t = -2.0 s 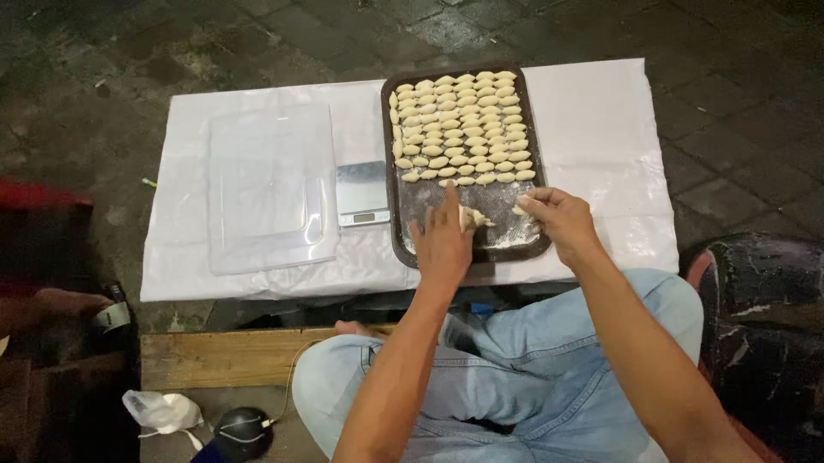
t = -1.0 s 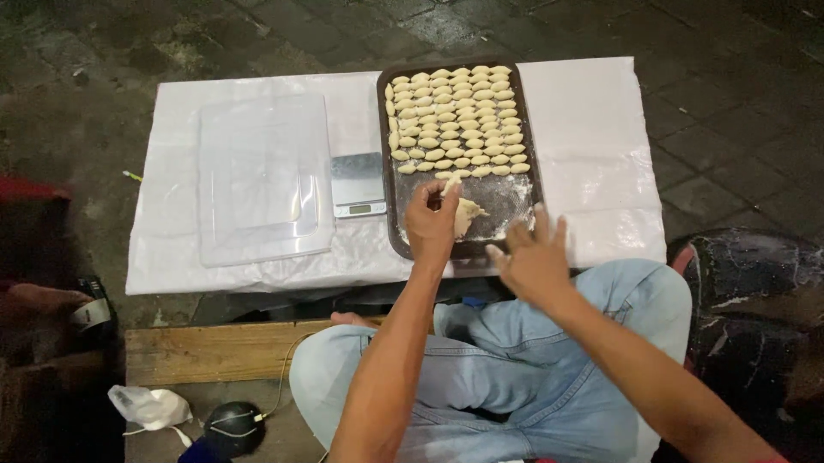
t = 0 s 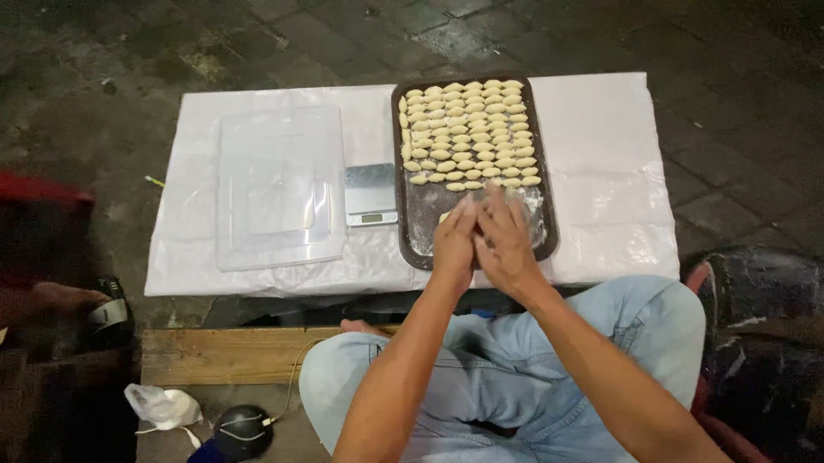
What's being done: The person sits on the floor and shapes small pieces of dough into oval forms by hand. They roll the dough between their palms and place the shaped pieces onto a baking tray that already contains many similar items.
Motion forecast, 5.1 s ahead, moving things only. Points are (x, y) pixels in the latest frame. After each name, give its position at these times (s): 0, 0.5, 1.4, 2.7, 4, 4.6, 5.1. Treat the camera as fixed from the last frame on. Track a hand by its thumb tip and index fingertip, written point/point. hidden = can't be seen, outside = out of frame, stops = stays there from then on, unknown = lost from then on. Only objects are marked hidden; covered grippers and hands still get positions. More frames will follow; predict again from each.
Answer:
left hand: (470, 203)/(472, 192) (482, 226)/(506, 217) (472, 232)/(470, 189) (464, 221)/(480, 210) (433, 202)/(449, 163) (425, 185)/(473, 174) (404, 190)/(458, 166)
right hand: (476, 223)/(473, 196) (467, 230)/(463, 169) (463, 231)/(461, 190) (460, 236)/(472, 164) (474, 184)/(461, 126) (459, 186)/(462, 130) (444, 185)/(445, 135)

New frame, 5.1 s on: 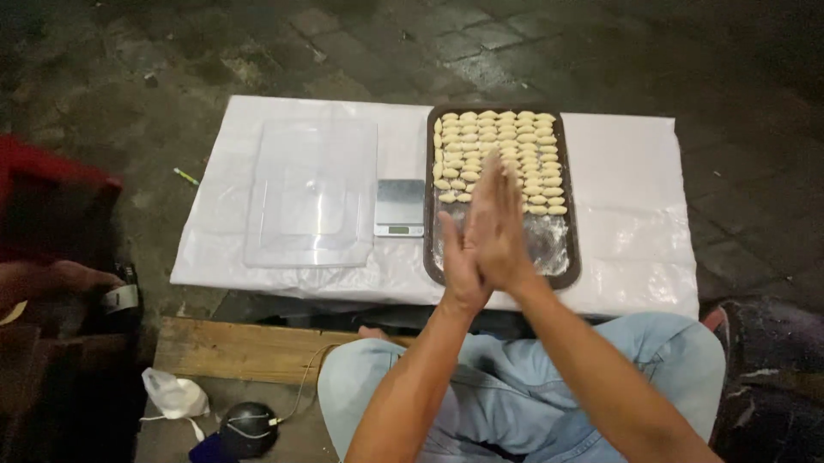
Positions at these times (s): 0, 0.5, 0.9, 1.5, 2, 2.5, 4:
small dough piece: hidden hidden (492, 243) (514, 227) (494, 219) (499, 214) (468, 206)
left hand: (443, 208)/(496, 191) (444, 208)/(498, 188) (463, 212)/(510, 195) (504, 218)/(507, 196) (481, 209)/(484, 189) (499, 216)/(494, 194) (426, 199)/(426, 193)
right hand: (485, 208)/(490, 161) (487, 188)/(511, 141) (497, 183)/(521, 144) (543, 172)/(543, 156) (494, 230)/(499, 213) (501, 229)/(507, 210) (472, 214)/(471, 203)

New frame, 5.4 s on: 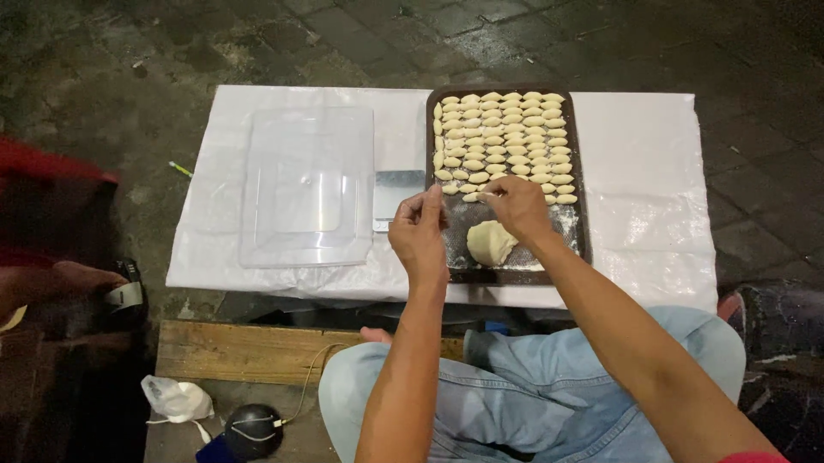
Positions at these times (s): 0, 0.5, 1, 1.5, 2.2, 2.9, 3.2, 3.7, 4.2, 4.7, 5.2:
large dough lump: (491, 242) (491, 242) (491, 242) (501, 242) (506, 259) (482, 243) (511, 232) (510, 229) (481, 245) (480, 248) (467, 244)
small dough piece: hidden hidden hidden hidden hidden hidden hidden hidden hidden (506, 254) (534, 233)
left hand: (437, 189)/(436, 196) (434, 194)/(432, 188) (437, 193)/(436, 189) (489, 219)/(500, 195) (470, 272)/(468, 278) (457, 282)/(453, 275) (466, 282)/(455, 273) (469, 282)/(456, 271) (478, 278)/(483, 234) (479, 259)/(491, 231) (526, 260)/(504, 223)
right hand: (484, 201)/(483, 193) (474, 207)/(472, 192) (467, 211)/(468, 195) (528, 221)/(517, 219) (582, 245)/(576, 248) (485, 259)/(479, 234) (525, 230)/(525, 216) (511, 251)/(522, 211) (491, 261)/(496, 242) (505, 256)/(507, 245) (554, 232)/(543, 225)

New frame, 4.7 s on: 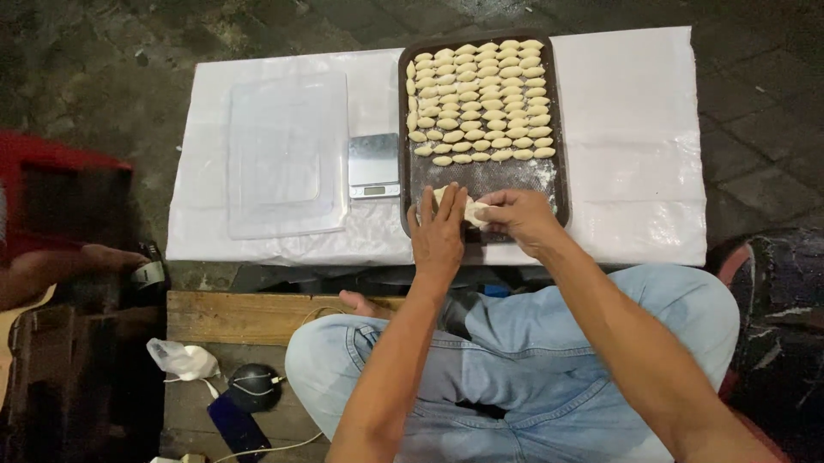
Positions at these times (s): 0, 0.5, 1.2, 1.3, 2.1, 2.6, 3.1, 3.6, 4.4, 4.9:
large dough lump: (461, 210) (443, 206) stops
small dough piece: (480, 212) (501, 189) (375, 163) (377, 163) (473, 196) (467, 191) (479, 194) (482, 200) hidden hidden
left hand: (454, 220)/(463, 190) (494, 217)/(468, 179) (368, 166)/(362, 163) (370, 165)/(357, 159) (464, 192)/(460, 190) (471, 191)/(472, 189) (473, 193)/(465, 183) (475, 188)/(483, 201) (463, 225)/(472, 172) (451, 202)/(464, 170)
right hand: (478, 215)/(481, 204) (520, 186)/(512, 179) (505, 184)/(500, 185) (499, 189)/(494, 187) (482, 202)/(483, 187) (471, 202)/(466, 193) (486, 196)/(488, 187) (479, 204)/(481, 193) (481, 195)/(471, 134) (452, 192)/(438, 132)

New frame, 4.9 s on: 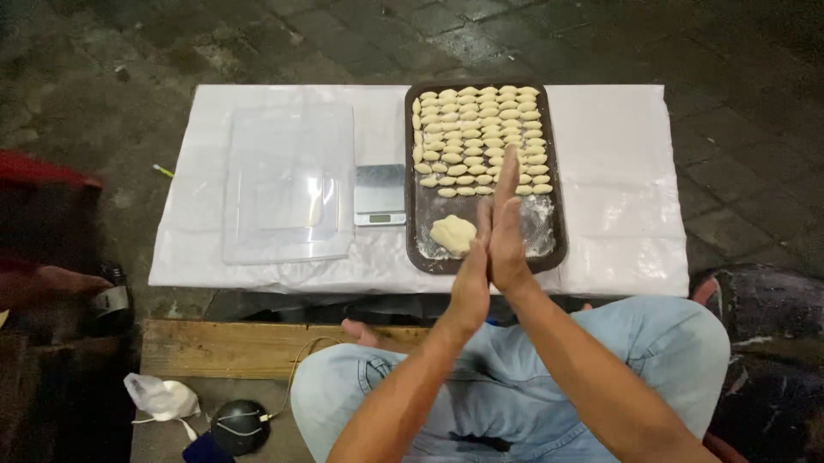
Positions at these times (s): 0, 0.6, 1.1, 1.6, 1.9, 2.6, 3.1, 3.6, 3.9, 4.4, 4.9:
small dough piece: hidden hidden hidden (441, 239) (434, 229) (426, 195) stops
left hand: (473, 237)/(481, 207) (465, 240)/(491, 231) (443, 223)/(478, 201) (387, 211)/(440, 183) (371, 210)/(422, 170) (327, 204)/(347, 184) (337, 201)/(352, 183) (348, 199)/(360, 184) stops
right hand: (481, 228)/(467, 172) (493, 221)/(473, 171) (481, 212)/(473, 163) (481, 191)/(476, 174) (434, 249)/(437, 219) (430, 202)/(428, 189) (429, 210)/(427, 191) (431, 205)/(429, 188) (427, 207)/(427, 197) (431, 205)/(427, 187) (424, 206)/(422, 190)

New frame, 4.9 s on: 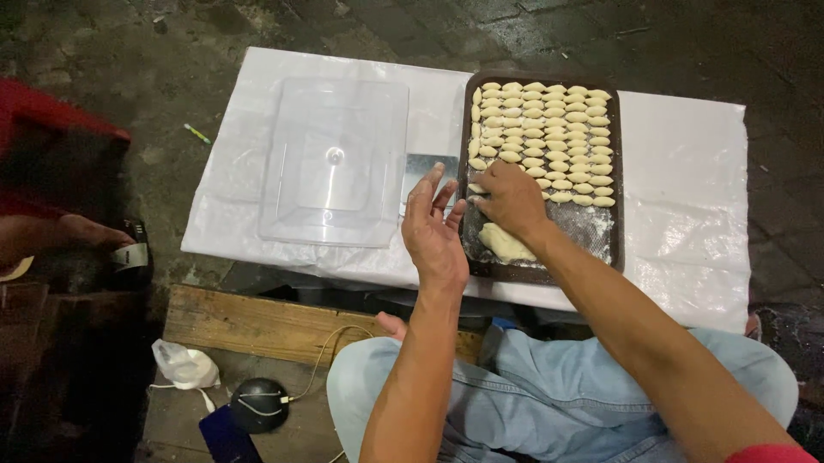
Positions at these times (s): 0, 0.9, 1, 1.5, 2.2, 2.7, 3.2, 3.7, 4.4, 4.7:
large dough lump: (505, 243) (505, 243) (505, 243) (507, 234) (508, 228) (493, 227) stops
small dough piece: hidden hidden hidden (524, 240) (553, 240) (550, 240) (452, 180) (437, 175) (542, 227) (541, 224)
left hand: (424, 187)/(434, 171) (446, 182)/(442, 184) (468, 187)/(463, 184) (508, 265)/(521, 217) (523, 257)/(517, 215) (562, 248)/(551, 231) (455, 173)/(451, 173) (439, 178)/(432, 173) (539, 221)/(530, 218) (541, 209)/(536, 224)
right hand: (476, 201)/(476, 183) (512, 189)/(504, 177) (535, 202)/(524, 190) (519, 250)/(522, 226) (553, 250)/(553, 236) (581, 226)/(558, 221) (587, 217)/(571, 222) (569, 232)/(561, 231) (547, 235)/(548, 220) (545, 237)/(547, 215)

